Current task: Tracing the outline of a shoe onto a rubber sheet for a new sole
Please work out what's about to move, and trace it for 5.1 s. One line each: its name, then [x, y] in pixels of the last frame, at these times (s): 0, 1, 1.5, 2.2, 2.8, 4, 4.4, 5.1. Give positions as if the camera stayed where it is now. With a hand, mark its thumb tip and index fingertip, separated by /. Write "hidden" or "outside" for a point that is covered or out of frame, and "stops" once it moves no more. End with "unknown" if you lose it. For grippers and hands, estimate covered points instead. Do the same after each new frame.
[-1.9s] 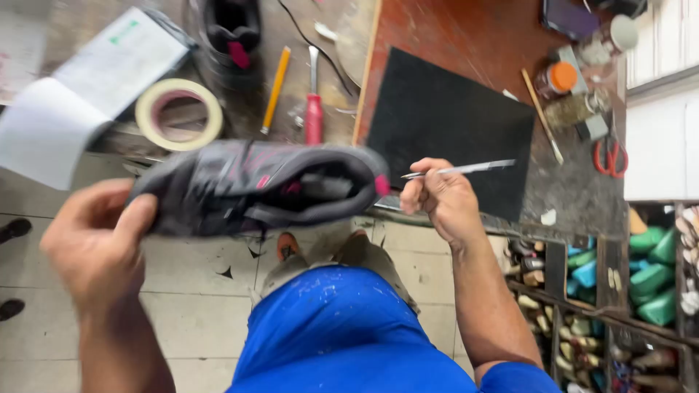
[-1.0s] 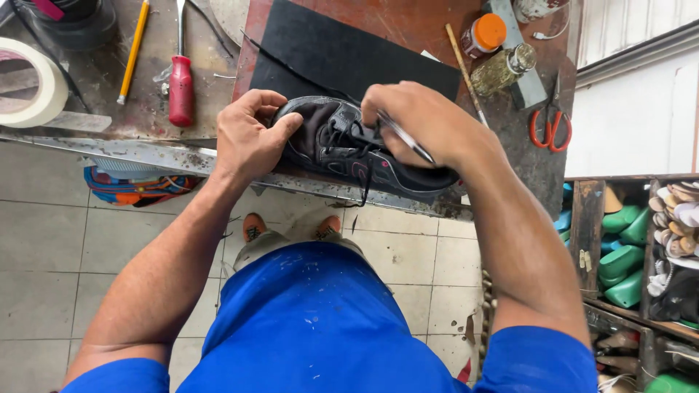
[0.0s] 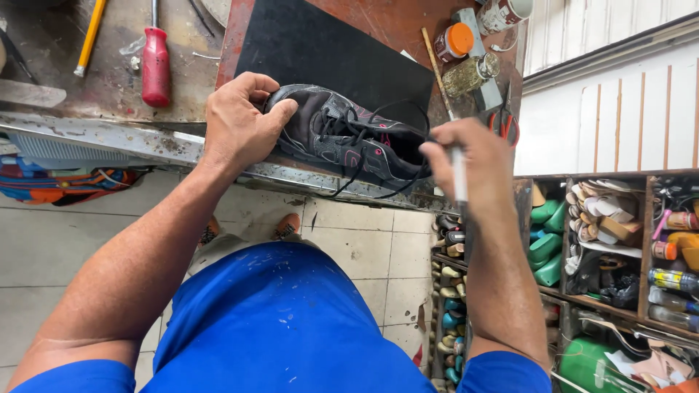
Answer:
clear ballpoint pen with black cap: [460, 186] [449, 198] [353, 233] [449, 179] [477, 152] [452, 158] [485, 181] [478, 191]
left hand: [289, 104]/[276, 87] [289, 105]/[275, 89] [292, 107]/[276, 91] [290, 107]/[276, 90] [290, 107]/[276, 89] [290, 105]/[275, 87] [288, 103]/[279, 93] [276, 100]/[267, 89]
right hand: [423, 143]/[437, 141] [433, 152]/[441, 157] [343, 188]/[363, 198] [416, 131]/[433, 152] [437, 143]/[453, 129] [426, 156]/[447, 127] [442, 167]/[457, 157] [445, 161]/[451, 173]

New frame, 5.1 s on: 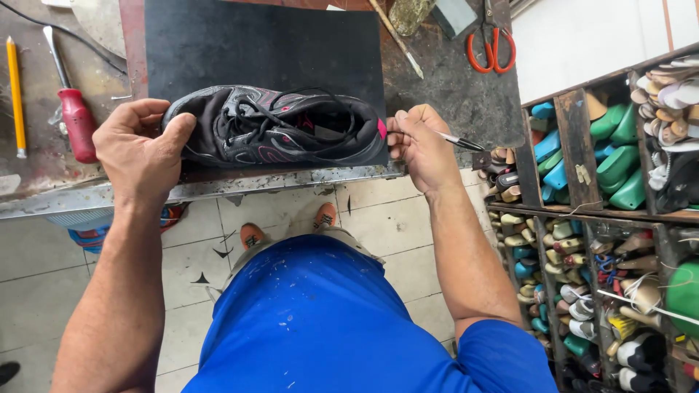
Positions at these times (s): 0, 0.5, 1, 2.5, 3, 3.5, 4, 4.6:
clear ballpoint pen with black cap: [448, 138] [430, 129] [430, 142] [440, 143] [436, 142] [431, 131] [440, 141] [435, 141]
left hand: [184, 115]/[173, 107] [189, 121]/[176, 113] [193, 117]/[183, 111] [200, 124]/[184, 112] [192, 121]/[180, 117] stops
right hand: [399, 115]/[411, 126] [381, 112]/[403, 125] [379, 118]/[401, 125] [391, 126]/[407, 128] [379, 131]/[401, 126] [376, 133]/[402, 122] [381, 121]/[402, 124] [380, 128]/[403, 124]

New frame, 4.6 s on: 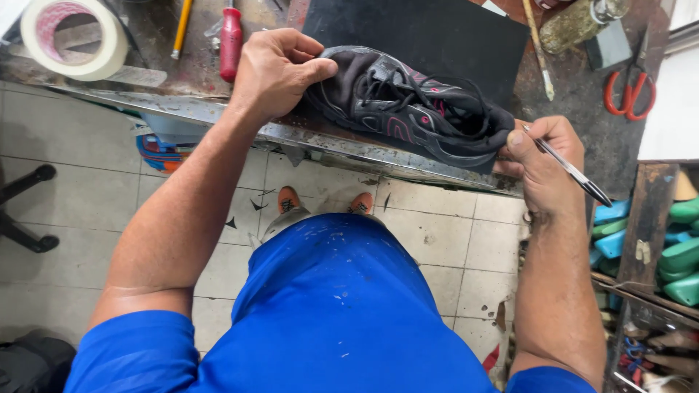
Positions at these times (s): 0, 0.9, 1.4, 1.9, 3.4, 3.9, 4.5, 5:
left hand: [335, 66]/[327, 59] [331, 71]/[321, 56] [333, 72]/[329, 60] [339, 73]/[329, 61] [340, 76]/[352, 81] [387, 127]/[348, 85] [435, 121]/[501, 119] [457, 173]/[475, 139]

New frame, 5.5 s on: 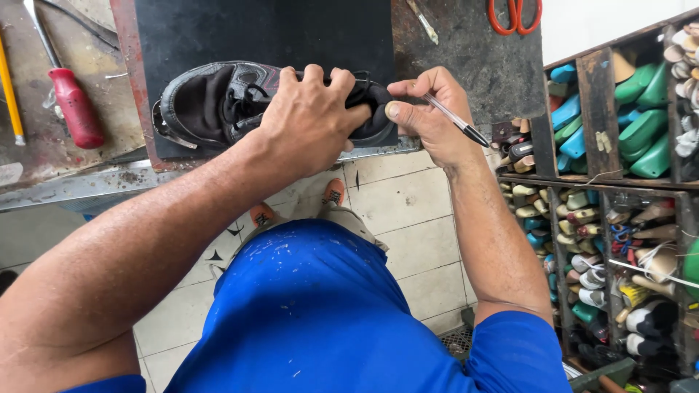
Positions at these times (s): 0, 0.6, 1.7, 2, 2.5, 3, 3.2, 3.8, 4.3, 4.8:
black and gray sneaker with pink accents: [271, 106] [275, 104] [293, 107] [278, 107] [279, 98] [283, 98] [281, 96] [272, 99] [281, 104] [298, 100]
clear ballpoint pen with black cap: [451, 116] [507, 124] [432, 88] [435, 123] [405, 162] [383, 184] [388, 179] [438, 132] [430, 83] [359, 45]
left hand: [352, 147]/[355, 114] [345, 122]/[352, 120] [354, 122]/[349, 119] [358, 123]/[352, 112] [361, 123]/[353, 102] [357, 133]/[352, 112] [358, 128]/[352, 110] [364, 117]/[355, 98] [357, 123]/[350, 119] [361, 123]/[355, 123]
right hand: [390, 108]/[418, 95] [462, 111]/[446, 101] [424, 93]/[426, 89] [422, 116]/[429, 123] [383, 153]/[387, 154] [357, 167]/[364, 168] [361, 165]/[370, 167] [416, 125]/[420, 130] [415, 80]/[420, 79] [369, 56]/[361, 54]

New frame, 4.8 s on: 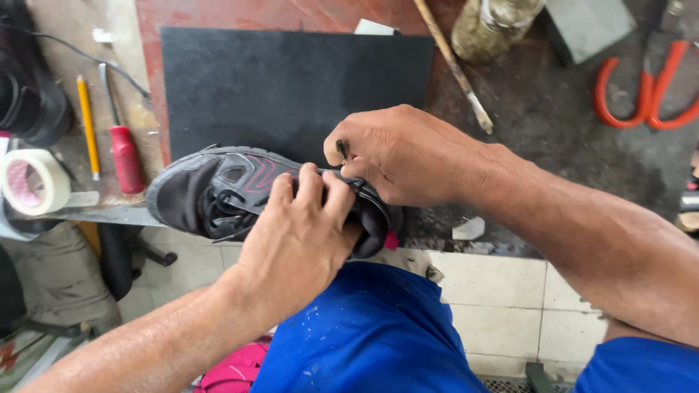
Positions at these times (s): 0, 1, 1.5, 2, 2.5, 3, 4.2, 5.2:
black and gray sneaker with pink accents: [271, 199] [266, 197] [255, 199] [297, 166] [296, 171] [286, 179] [253, 206] [246, 209]
clear ballpoint pen with black cap: [343, 152] [309, 143] [477, 243] [378, 321] [351, 294] [371, 278] [335, 274] [326, 273]
left hand: [338, 233]/[342, 222] [329, 230]/[333, 229] [329, 217]/[321, 225] [359, 203]/[367, 193] [342, 216]/[354, 201] [351, 216]/[363, 197] [240, 242]/[284, 207] [224, 243]/[276, 210]
right hand: [357, 163]/[341, 165] [309, 151]/[308, 159] [468, 223]/[479, 241] [367, 314]/[369, 313] [315, 267]/[353, 242] [330, 260]/[371, 228] [299, 252]/[340, 213] [293, 262]/[339, 212]

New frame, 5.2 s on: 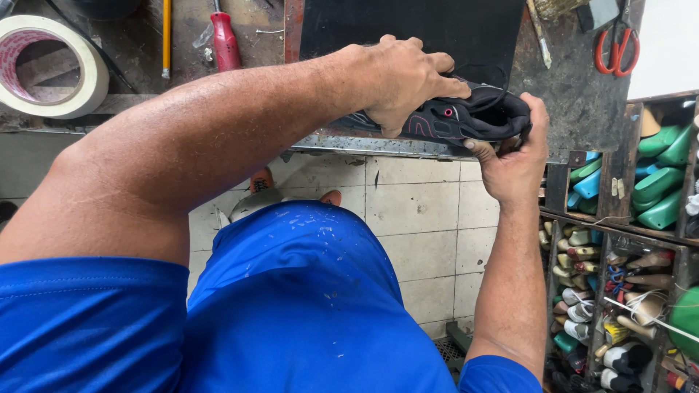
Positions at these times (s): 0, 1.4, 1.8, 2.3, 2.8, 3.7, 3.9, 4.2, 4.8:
black and gray sneaker with pink accents: [415, 105] [417, 98] [423, 96] [425, 96] [429, 93] [424, 94] [423, 95] [422, 96] [414, 91]
clear ballpoint pen with black cap: [505, 147] [469, 166] [435, 159] [391, 155] [378, 147] [427, 151] [421, 151] [454, 153] [608, 100]
left hand: [388, 139]/[471, 94] [412, 131]/[450, 85] [414, 118]/[442, 83] [413, 124]/[449, 84] [415, 120]/[452, 83] [411, 128]/[448, 83] stops
right hand: [469, 145]/[520, 96] [460, 153]/[464, 157] [425, 145]/[428, 148] [378, 141]/[384, 142] [362, 136]/[372, 136] [412, 139]/[421, 145] [404, 140]/[415, 143] [445, 139]/[450, 146] [596, 98]/[603, 99]

